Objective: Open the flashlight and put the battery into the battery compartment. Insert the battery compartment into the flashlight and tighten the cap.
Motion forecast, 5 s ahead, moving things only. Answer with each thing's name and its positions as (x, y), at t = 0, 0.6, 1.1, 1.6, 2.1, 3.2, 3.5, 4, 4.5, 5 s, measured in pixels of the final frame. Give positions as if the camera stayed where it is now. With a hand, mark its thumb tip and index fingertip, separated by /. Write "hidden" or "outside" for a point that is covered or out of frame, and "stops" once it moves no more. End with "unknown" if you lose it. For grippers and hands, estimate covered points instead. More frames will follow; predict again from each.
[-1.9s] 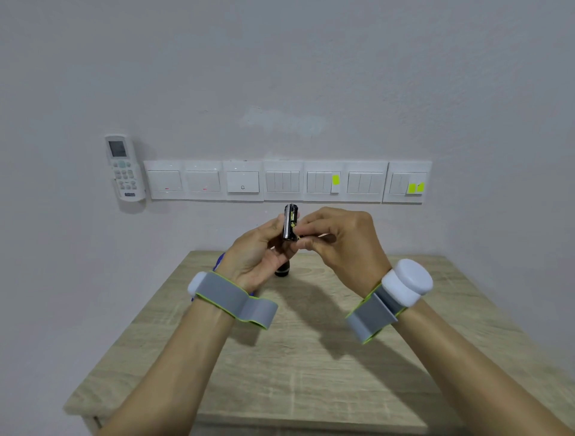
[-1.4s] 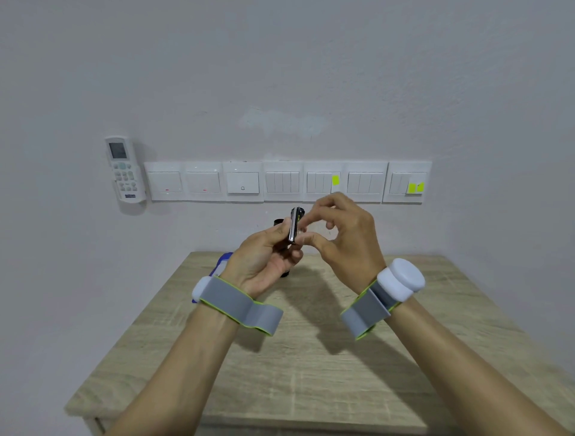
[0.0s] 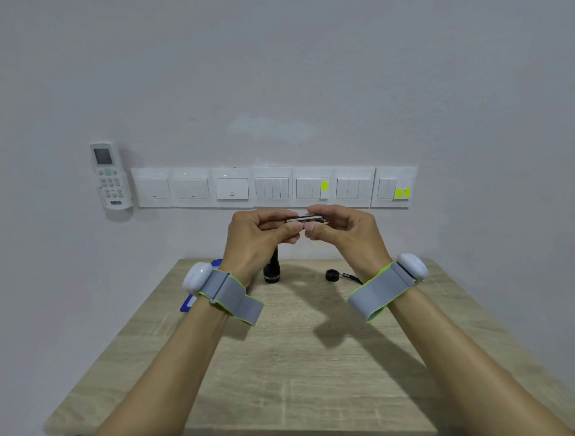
black battery holder with battery: (305, 219) (320, 218) (321, 217) (316, 204) (316, 204) hidden hidden hidden hidden hidden
black flashlight body: (272, 261) (272, 261) (279, 231) (291, 225) (296, 220) (299, 236) (300, 229) (296, 229) (295, 231) (306, 235)
black flashlight cap with strap: (332, 275) (332, 275) (332, 275) (332, 275) (332, 275) (328, 239) (319, 219) (314, 222) (317, 226) (327, 231)
left hand: (298, 226)/(295, 214) (272, 221)/(256, 208) (292, 237)/(286, 226) (302, 234)/(299, 216) (304, 231)/(301, 213) (304, 240)/(304, 222) (306, 237)/(305, 220) (304, 239)/(302, 230) (306, 241)/(304, 227) (314, 244)/(313, 232)
right hand: (308, 227)/(310, 212) (322, 218)/(326, 207) (320, 211)/(323, 197) (314, 206)/(314, 194) (317, 207)/(322, 196) (329, 245)/(321, 236) (322, 226)/(313, 211) (316, 228)/(308, 215) (318, 214)/(317, 229) (322, 212)/(331, 245)

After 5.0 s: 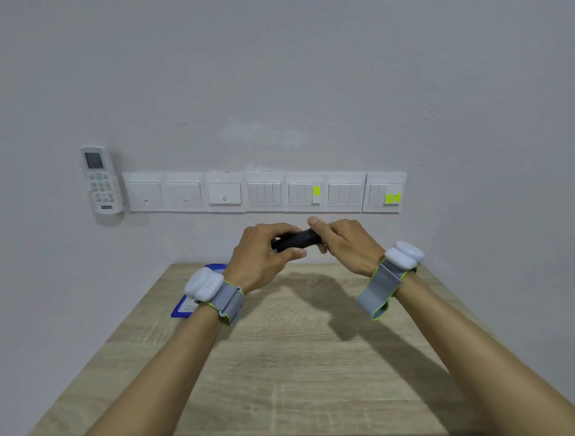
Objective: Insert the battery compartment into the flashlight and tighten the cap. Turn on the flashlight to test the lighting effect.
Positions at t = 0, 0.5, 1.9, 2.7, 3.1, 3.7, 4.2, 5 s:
black flashlight body: (294, 241) (290, 241) (293, 245) (302, 232) (304, 231) (327, 245) (317, 245) (319, 212)
black flashlight cap with strap: (318, 236) (312, 235) hidden hidden hidden (338, 272) (327, 267) (310, 235)
left hand: (306, 248)/(304, 236) (301, 246)/(302, 234) (301, 247)/(280, 258) (293, 243)/(283, 226) (291, 238)/(289, 221) (288, 279)/(278, 266) (290, 286)/(279, 286) (287, 286)/(279, 282)
right hand: (313, 217)/(323, 250) (311, 227)/(320, 246) (307, 222)/(318, 250) (324, 217)/(320, 244) (318, 220)/(312, 246) (324, 234)/(315, 247) (312, 233)/(306, 244) (323, 196)/(308, 210)

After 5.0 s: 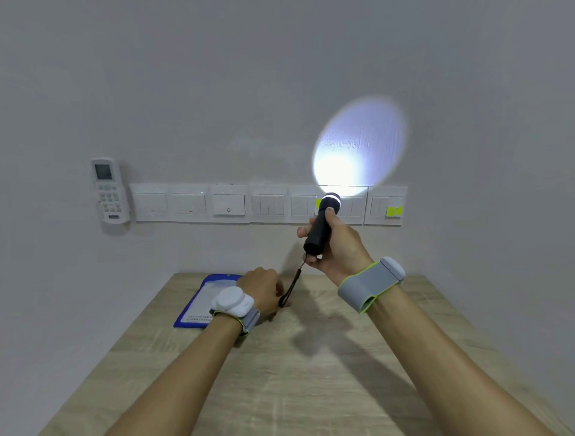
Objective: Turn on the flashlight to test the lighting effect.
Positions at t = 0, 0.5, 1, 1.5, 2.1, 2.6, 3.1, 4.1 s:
black flashlight body: (322, 226) (326, 229) (309, 242) (321, 238) (322, 247) (295, 251) (346, 246) (334, 252)
black flashlight cap with strap: (313, 248) (319, 251) (323, 270) (329, 264) (334, 268) (312, 269) (352, 264) (344, 231)
right hand: (325, 210)/(310, 223) (328, 213)/(314, 227) (302, 225)/(299, 245) (316, 222)/(310, 239) (317, 233)/(309, 247) (286, 237)/(280, 256) (342, 233)/(336, 243) (323, 248)/(338, 237)

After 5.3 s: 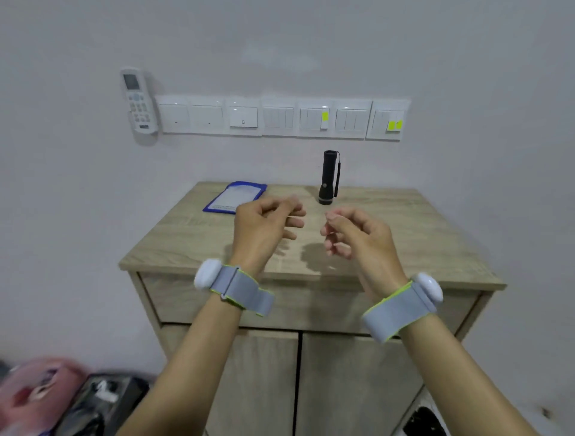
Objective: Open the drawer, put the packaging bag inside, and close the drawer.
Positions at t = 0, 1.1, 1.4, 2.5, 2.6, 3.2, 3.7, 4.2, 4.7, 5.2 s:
blue-edged packaging bag: (235, 197) (235, 197) (235, 197) (235, 197) (235, 197) (243, 228) (235, 247) (249, 249) (219, 319) (220, 318)
light wooden drawer: (307, 304) (302, 344) (303, 363) (292, 422) stops
left hand: (295, 198)/(301, 210) (236, 366)/(240, 372) (273, 307)/(265, 307) (262, 220)/(252, 220) (258, 219)/(248, 211) (237, 207)/(219, 221) (237, 237)/(215, 241) (241, 228)/(249, 229) (201, 301)/(202, 302) (212, 287)/(194, 289)
right hand: (328, 219)/(326, 218) (330, 387)/(329, 397) (323, 328)/(317, 309) (332, 252)/(340, 252) (334, 257)/(340, 260) (337, 255)/(337, 246) stops

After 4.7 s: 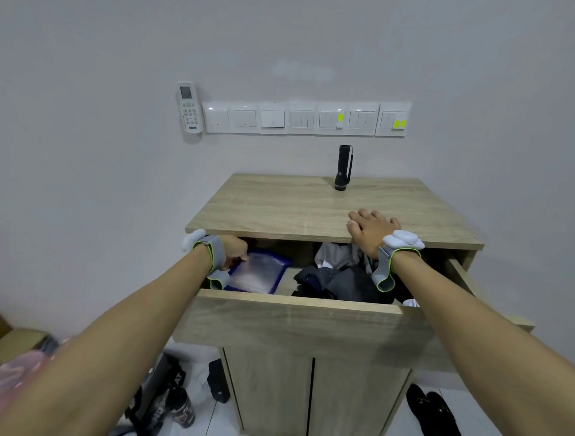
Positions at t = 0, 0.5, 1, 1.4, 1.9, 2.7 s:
light wooden drawer: (319, 329) (319, 329) (319, 329) (325, 314) (325, 285) (324, 264)
left hand: (245, 258)/(245, 260) (253, 248)/(237, 252) (319, 276)/(306, 273) (308, 303)/(301, 288) (305, 274)/(299, 226) (297, 249)/(301, 224)
right hand: (353, 222)/(352, 218) (353, 221)/(352, 215) (335, 262)/(335, 254) (347, 308)/(354, 296) (351, 272)/(350, 230) (356, 231)/(354, 226)

